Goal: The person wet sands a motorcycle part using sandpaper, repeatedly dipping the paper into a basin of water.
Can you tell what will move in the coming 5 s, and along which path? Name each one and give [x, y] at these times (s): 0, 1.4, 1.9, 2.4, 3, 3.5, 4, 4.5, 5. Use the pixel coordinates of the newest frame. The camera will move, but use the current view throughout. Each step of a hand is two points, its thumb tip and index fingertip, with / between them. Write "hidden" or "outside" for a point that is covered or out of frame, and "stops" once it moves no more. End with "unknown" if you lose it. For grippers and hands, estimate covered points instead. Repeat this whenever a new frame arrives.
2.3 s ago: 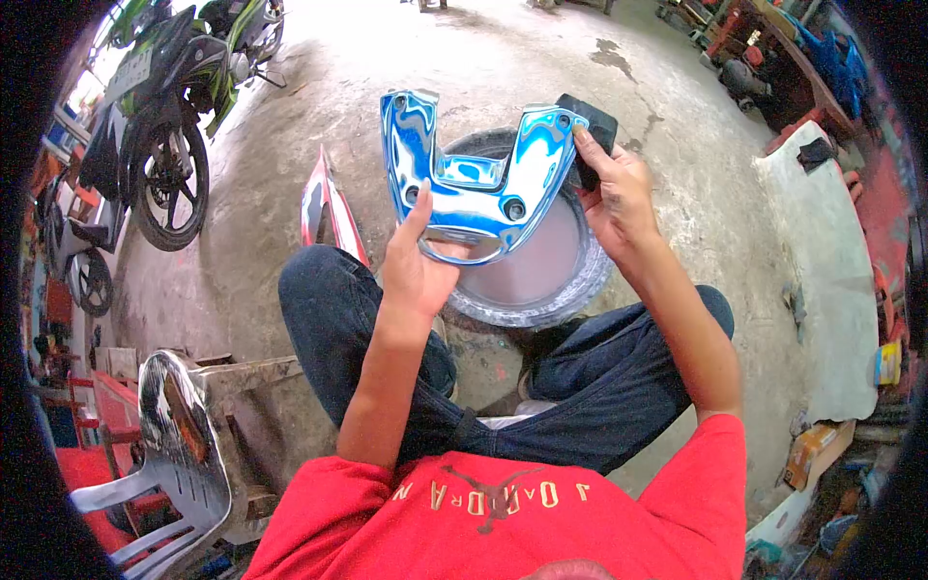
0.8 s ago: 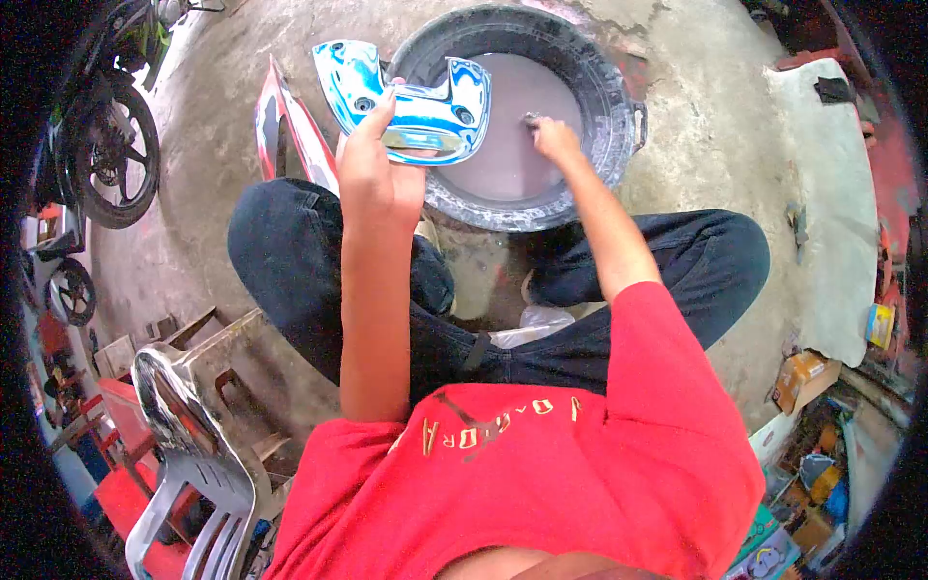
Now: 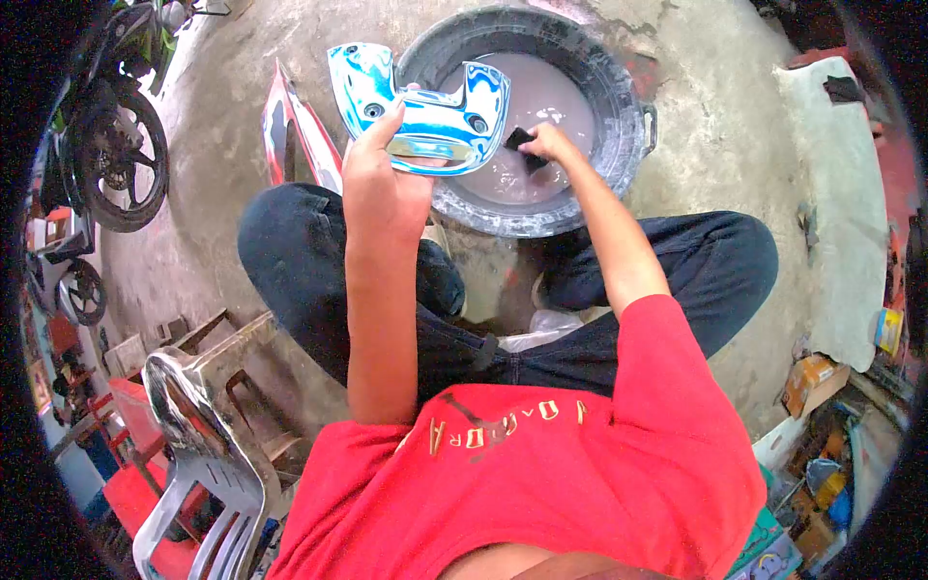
blue and white U-shaped motorcycle cover: [428, 120] [488, 135] [486, 146] [489, 146] [488, 144] [502, 150] [490, 146] [490, 150] [496, 139]
dark folded sandpaper: [522, 144] [467, 59] [457, 85] [472, 61] [460, 80] [516, 38] [460, 53] [457, 62] [499, 6]
left hand: [393, 106]/[408, 87] [443, 81]/[487, 72] [437, 96]/[489, 77] [443, 98]/[495, 74] [442, 99]/[487, 75] [472, 102]/[517, 84] [463, 112]/[502, 95] [452, 114]/[486, 94] [465, 92]/[511, 67]
right hand: [520, 150]/[522, 142] [503, 83]/[471, 45] [488, 104]/[455, 59] [497, 98]/[461, 53] [496, 103]/[457, 63] [521, 73]/[484, 38] [500, 77]/[460, 41] [500, 87]/[454, 44] [523, 61]/[486, 16]

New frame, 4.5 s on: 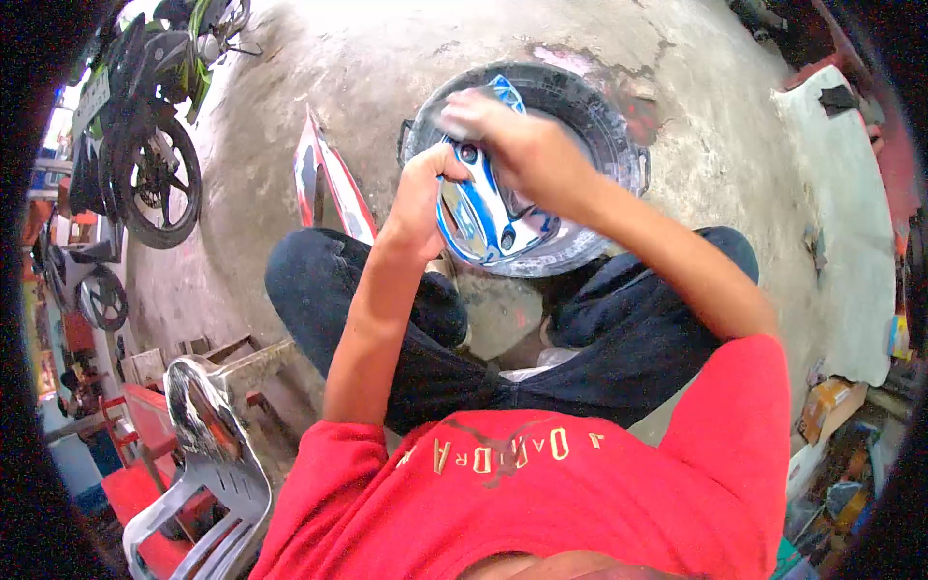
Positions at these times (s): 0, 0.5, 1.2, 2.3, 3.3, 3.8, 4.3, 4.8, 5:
blue and white U-shaped motorcycle cover: [484, 196] [485, 186] [484, 177] [437, 117] [426, 157] [417, 150] [420, 131] [406, 155] [416, 154]
dark folded sandpaper: [455, 125] [489, 73] [466, 107] [492, 74] [458, 159] [501, 89] [493, 88] [439, 170] [490, 86]
left hand: [453, 167]/[481, 149] [459, 150]/[496, 127] [441, 144]/[479, 110] [358, 101]/[389, 75] [353, 140]/[387, 104] [325, 131]/[369, 94] [333, 107]/[371, 74] [353, 133]/[377, 103] [355, 134]/[380, 104]
right hand: [491, 143]/[451, 110] [510, 120]/[479, 83] [496, 137]/[462, 100] [524, 96]/[492, 75] [516, 172]/[456, 155] [541, 122]/[498, 84] [527, 128]/[483, 94] [499, 185]/[442, 171] [532, 122]/[491, 89]

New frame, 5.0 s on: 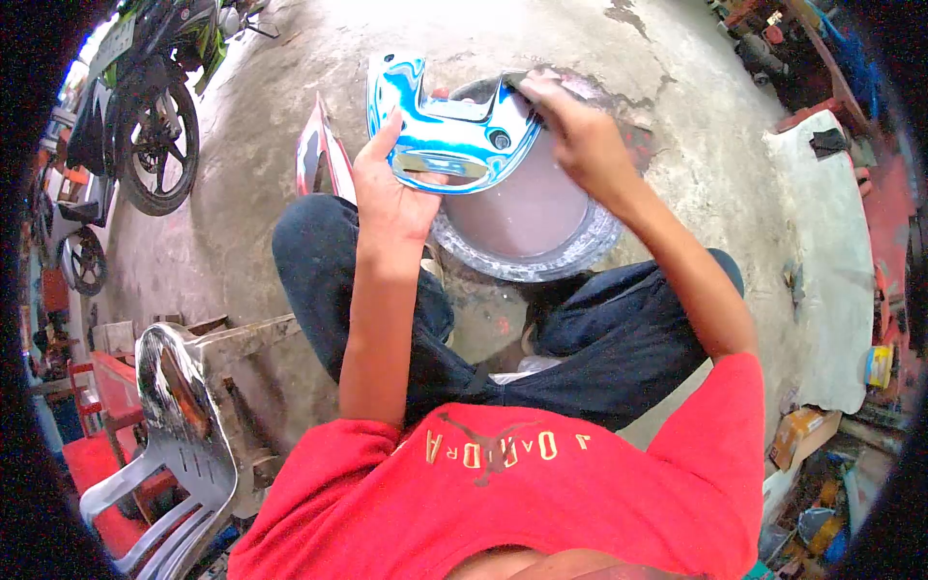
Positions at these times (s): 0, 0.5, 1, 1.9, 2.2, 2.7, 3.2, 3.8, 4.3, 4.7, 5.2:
dark folded sandpaper: [521, 87] [467, 176] [500, 114] [489, 139] [517, 112] [462, 176] [491, 127] [466, 173] [515, 105] [527, 98] [480, 161]
right hand: [552, 125]/[522, 90] [508, 189]/[467, 164] [527, 134]/[498, 111] [520, 164]/[488, 136] [535, 142]/[506, 112] [502, 193]/[460, 170] [511, 153]/[486, 124] [499, 208]/[458, 181] [534, 136]/[519, 108] [552, 129]/[531, 93] [517, 185]/[478, 158]

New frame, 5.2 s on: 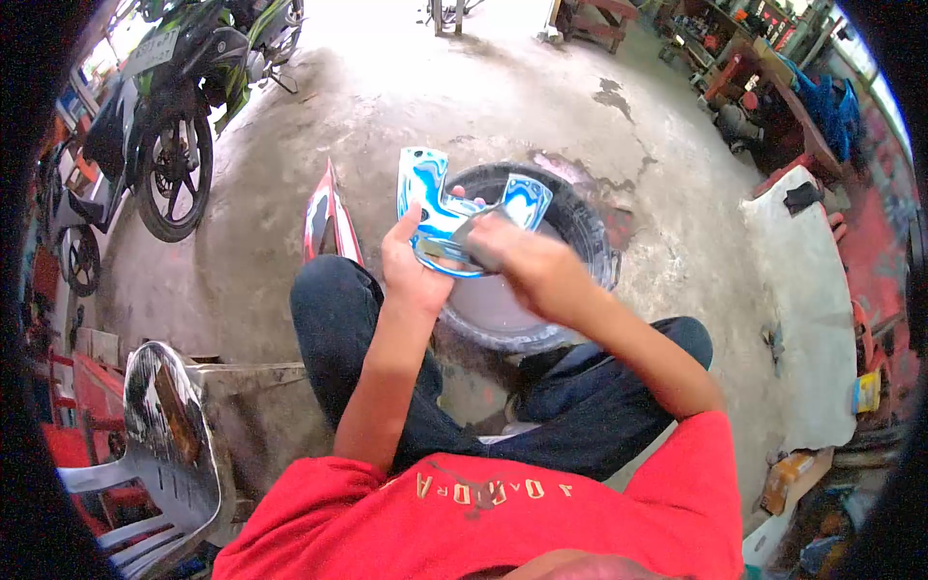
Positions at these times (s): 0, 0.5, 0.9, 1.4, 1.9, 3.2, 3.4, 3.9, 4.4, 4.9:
dark folded sandpaper: [480, 239] [479, 242] [511, 209] [498, 221] [502, 210] [476, 258] [529, 188] [484, 248] [524, 197] [487, 241]
right hand: [508, 260]/[479, 237] [513, 266]/[482, 244] [536, 238]/[507, 205] [525, 245]/[498, 221] [526, 239]/[500, 215] [510, 285]/[476, 262] [552, 215]/[532, 187] [514, 264]/[486, 241] [545, 211]/[526, 187] [515, 252]/[489, 234]

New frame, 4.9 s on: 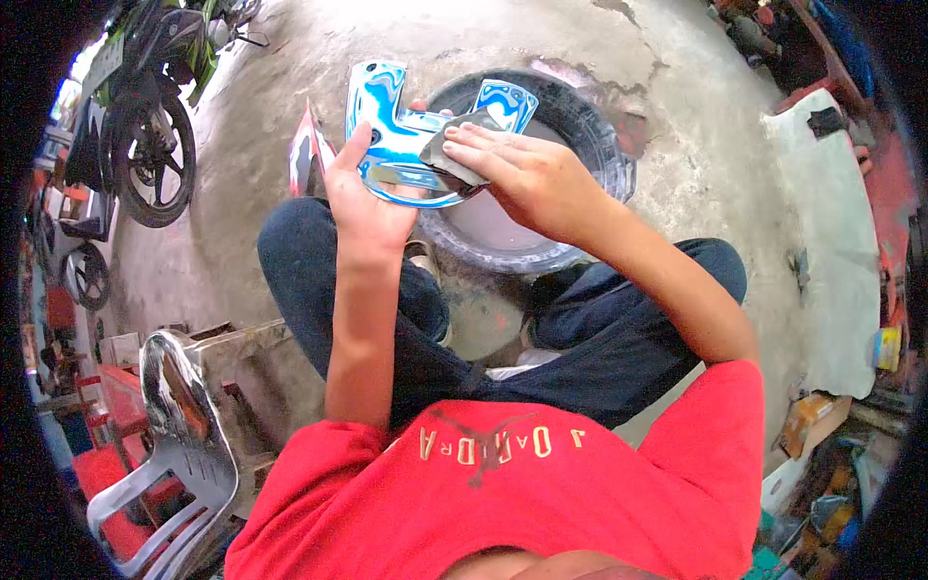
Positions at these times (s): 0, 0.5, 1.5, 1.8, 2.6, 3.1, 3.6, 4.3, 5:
blue and white U-shaped motorcycle cover: [425, 145] [432, 148] [448, 140] [451, 132] [421, 124] [420, 142] [418, 144] [387, 128] [394, 132]
dark folded sandpaper: [458, 151] [559, 141] [524, 200] [503, 195] [432, 124] [468, 116] [489, 89] [445, 144] [464, 129]
left hand: [363, 113]/[390, 90] [387, 123]/[408, 112] [411, 121]/[428, 115] [417, 111]/[434, 106] [385, 112]/[402, 102] [380, 128]/[405, 116] [374, 130]/[402, 117] [377, 123]/[395, 101] [386, 126]/[403, 106]
right hand: [496, 160]/[459, 143] [554, 147]/[566, 146] [520, 206]/[524, 206] [494, 191]/[496, 197] [462, 141]/[431, 122] [504, 138]/[458, 114] [503, 104]/[485, 86] [474, 167]/[445, 132] [480, 149]/[463, 129]

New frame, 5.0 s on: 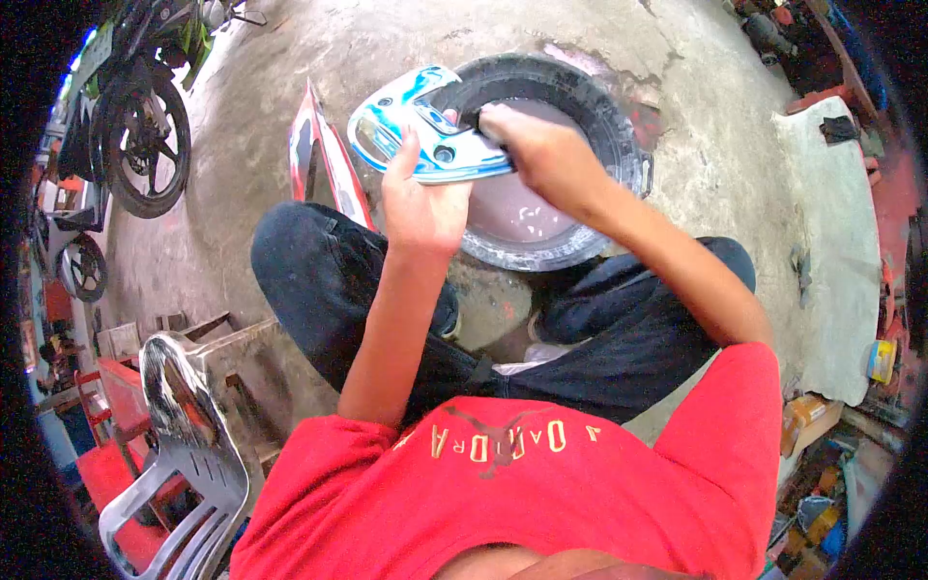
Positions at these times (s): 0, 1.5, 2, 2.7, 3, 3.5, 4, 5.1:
blue and white U-shaped motorcycle cover: [413, 129] [394, 131] [395, 130] [396, 132] [402, 123] [424, 130] [423, 127] [412, 135]
dark folded sandpaper: [490, 128] [464, 144] [464, 141] [466, 139] [540, 72] [519, 102] [496, 116] [460, 146]
left hand: [405, 123]/[423, 99] [376, 126]/[401, 100] [378, 126]/[401, 97] [374, 128]/[402, 102] [377, 122]/[413, 100] [432, 129]/[438, 110] [414, 124]/[434, 102] [399, 129]/[418, 106]
right hand: [507, 150]/[489, 127] [490, 175]/[467, 141] [495, 166]/[466, 132] [501, 165]/[468, 131] [543, 84]/[546, 82] [519, 113]/[521, 94] [502, 134]/[501, 102] [493, 178]/[462, 150]

